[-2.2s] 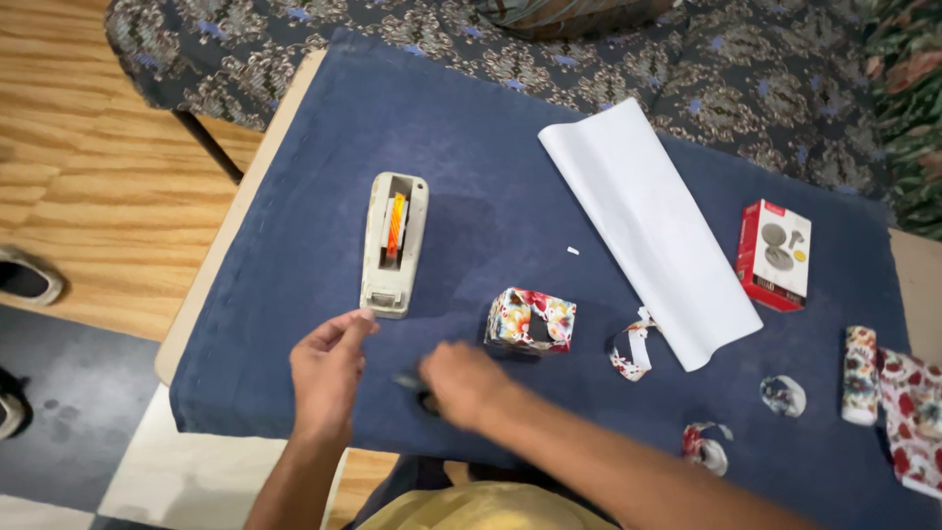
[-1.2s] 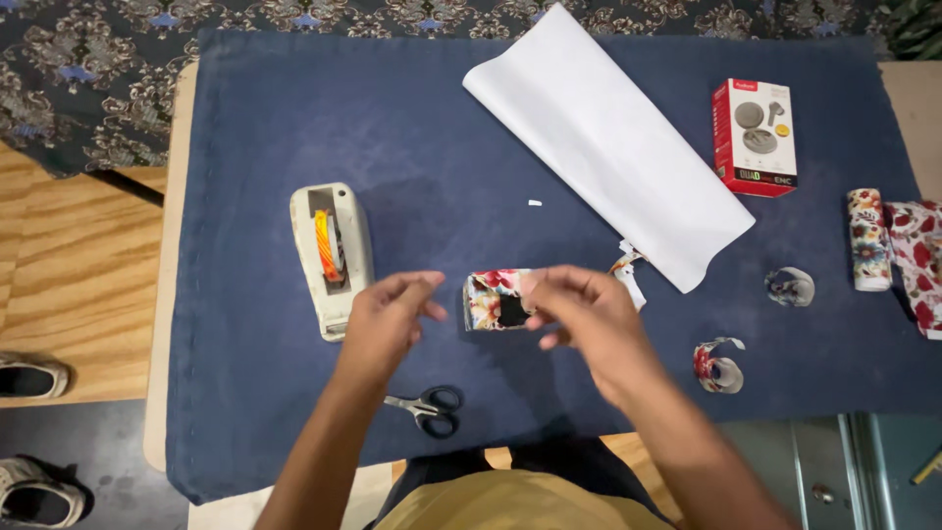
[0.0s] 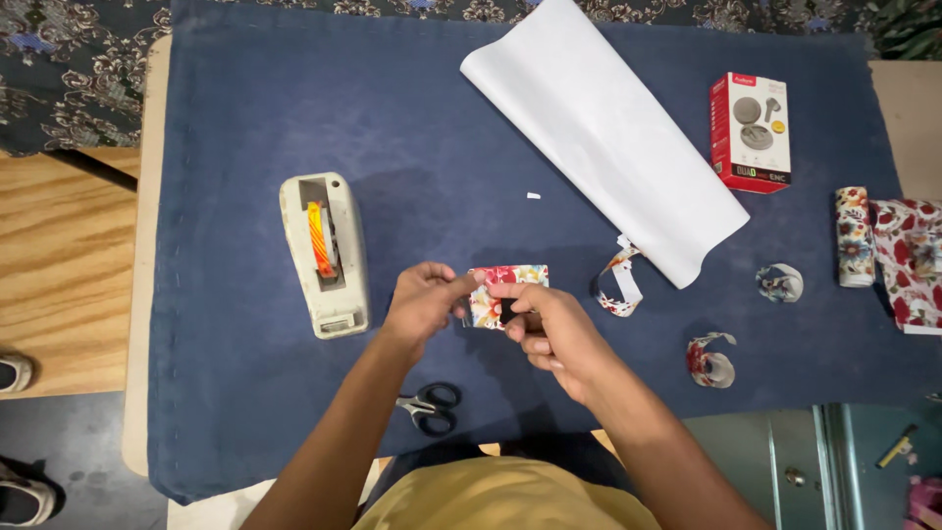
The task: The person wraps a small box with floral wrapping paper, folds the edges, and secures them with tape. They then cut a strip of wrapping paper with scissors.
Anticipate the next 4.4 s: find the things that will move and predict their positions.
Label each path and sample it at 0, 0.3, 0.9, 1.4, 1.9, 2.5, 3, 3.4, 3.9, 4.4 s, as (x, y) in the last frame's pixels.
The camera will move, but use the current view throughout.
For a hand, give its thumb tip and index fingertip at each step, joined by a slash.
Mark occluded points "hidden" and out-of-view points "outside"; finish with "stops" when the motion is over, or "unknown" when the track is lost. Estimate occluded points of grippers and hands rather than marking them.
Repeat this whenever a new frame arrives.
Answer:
left hand: (479, 275)/(455, 280) (480, 278)/(457, 284) (496, 287)/(465, 291) (471, 309)/(470, 288) (504, 315)/(494, 306) (485, 311)/(464, 271) (516, 314)/(488, 277) (507, 300)/(488, 277) (493, 292)/(488, 275) (496, 307)/(487, 277)
right hand: (522, 303)/(490, 290) (523, 309)/(492, 295) (576, 279)/(558, 268) (553, 341)/(547, 305) (556, 314)/(557, 308) (543, 311)/(545, 292) (541, 306)/(545, 275) (537, 305)/(540, 275) (524, 302)/(531, 278) (535, 303)/(531, 279)

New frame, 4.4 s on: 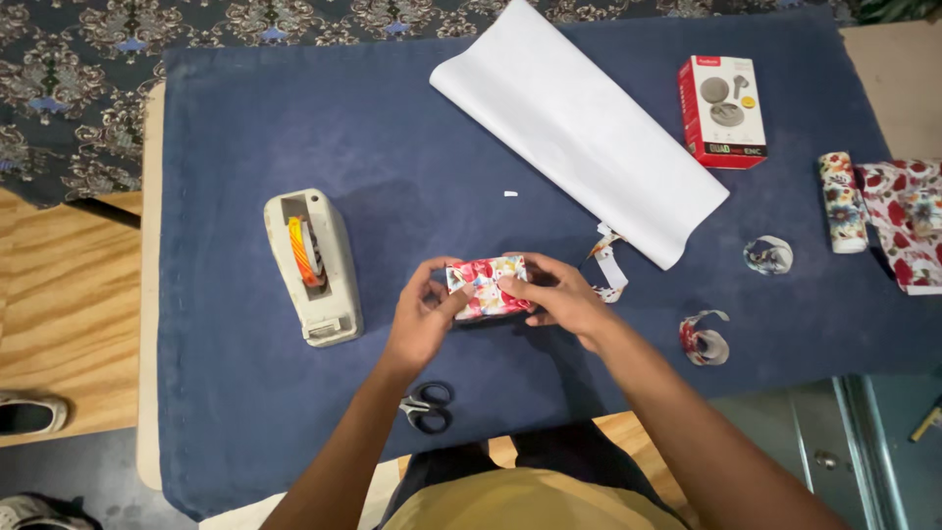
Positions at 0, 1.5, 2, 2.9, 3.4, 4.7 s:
black-handled scissors: (422, 408) (400, 409) (410, 406) (364, 343) (357, 333) (349, 343)
left hand: (470, 291)/(462, 266) (303, 330)/(314, 341) (314, 332)/(321, 339) (304, 360)/(317, 361) stops
right hand: (503, 283)/(504, 264) (422, 437)/(397, 413) (432, 431)/(405, 392) (348, 362)/(364, 350) (349, 343)/(352, 338) (326, 355)/(355, 346)

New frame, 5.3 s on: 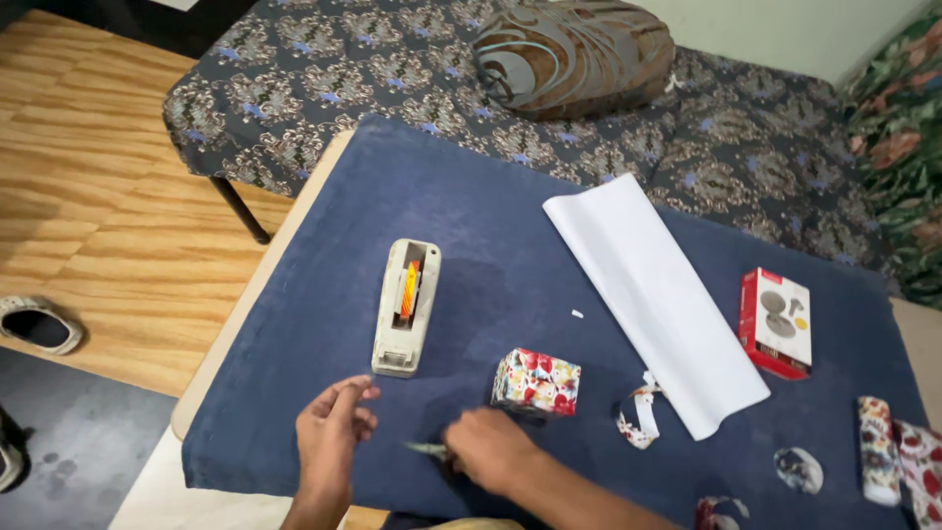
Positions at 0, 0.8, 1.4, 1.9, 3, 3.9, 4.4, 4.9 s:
black-handled scissors: (437, 452) (539, 473) (539, 473) (539, 473) (539, 473) (539, 473) (464, 470) (466, 475)
left hand: (358, 384)/(370, 383) (555, 417)/(546, 406) (589, 393)/(576, 389) (598, 391)/(581, 385) (598, 403)/(573, 387) (404, 365)/(416, 372) (413, 356)/(412, 366) (407, 361)/(411, 367)
right hand: (458, 467)/(457, 459) (593, 427)/(583, 420) (620, 431)/(602, 406) (614, 441)/(598, 405) (605, 405)/(615, 418) (491, 493)/(488, 449) (479, 476)/(466, 459) (481, 484)/(475, 452)

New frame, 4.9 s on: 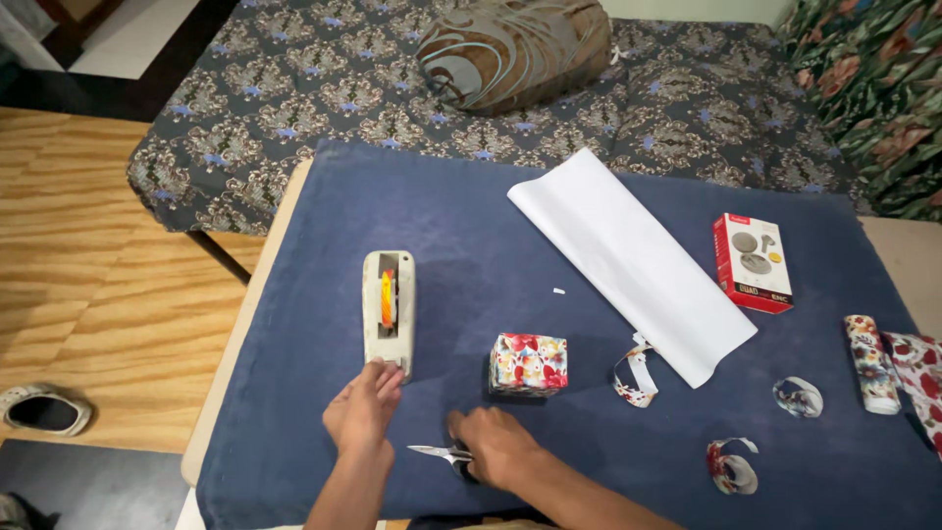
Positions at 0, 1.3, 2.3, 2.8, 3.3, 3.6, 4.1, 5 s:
black-handled scissors: (453, 455) (403, 363) (472, 458) stops
left hand: (378, 361)/(384, 367) (363, 379)/(372, 381) (512, 383)/(513, 391) (500, 352)/(479, 363) (491, 344)/(475, 360) (496, 346)/(475, 363) (493, 351)/(473, 367) (529, 350)/(473, 331)
right hand: (472, 461)/(461, 433) (399, 373)/(401, 371) (525, 377)/(520, 377) (522, 338)/(513, 334) (502, 343)/(504, 340) (497, 346)/(503, 339) (502, 341)/(516, 316) (543, 347)/(554, 335)

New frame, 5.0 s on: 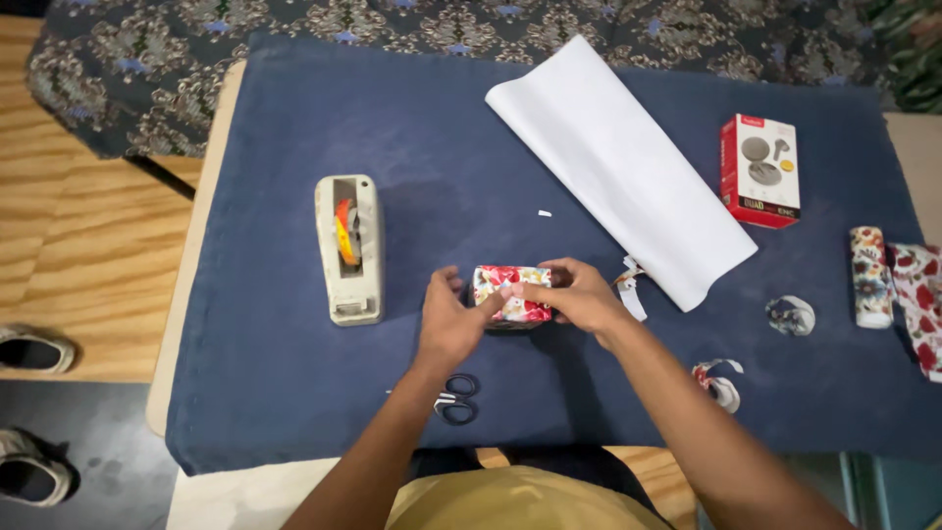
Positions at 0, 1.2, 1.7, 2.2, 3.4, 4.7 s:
small box wrapped in floral paper: (512, 296) (492, 294) (492, 294) (492, 294) (492, 294) (511, 285)
black-handled scissors: (450, 399) (427, 388) (408, 383) (394, 308) (436, 391) (436, 391)
left hand: (510, 292)/(450, 269) (333, 297)/(343, 307) (334, 321)/(344, 322) (331, 325)/(341, 332) (396, 302)/(399, 301) (502, 279)/(471, 290)
right hand: (525, 288)/(539, 272) (438, 409)/(424, 381) (406, 406)/(403, 375) (366, 321)/(402, 304) (445, 315)/(440, 295) (526, 282)/(522, 287)

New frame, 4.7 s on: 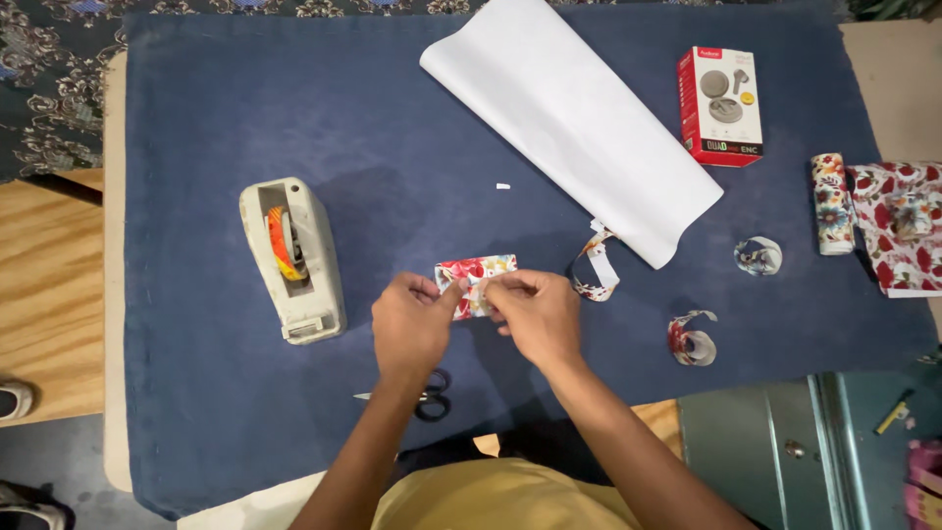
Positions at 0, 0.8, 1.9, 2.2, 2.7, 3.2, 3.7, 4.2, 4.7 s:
small box wrapped in floral paper: (475, 284) (476, 286) (481, 281) (494, 276) stops
black-handled scissors: (427, 396) (427, 396) (427, 396) (427, 396) (427, 396) (427, 396) (400, 402) (391, 404) (363, 360)
left hand: (464, 282)/(433, 297) (456, 284)/(424, 307) (475, 319)/(453, 246) (487, 321)/(469, 254) (285, 363)/(281, 361) (302, 322)/(295, 324) (287, 348)/(293, 346) (286, 368)/(271, 361) (273, 385)/(253, 380)
right hand: (490, 283)/(487, 286) (480, 281)/(510, 294) (527, 321)/(524, 248) (534, 318)/(532, 253) (524, 416)/(517, 383) (478, 445)/(467, 418) (414, 427)/(401, 403) (401, 438)/(378, 399) (323, 397)/(348, 380)

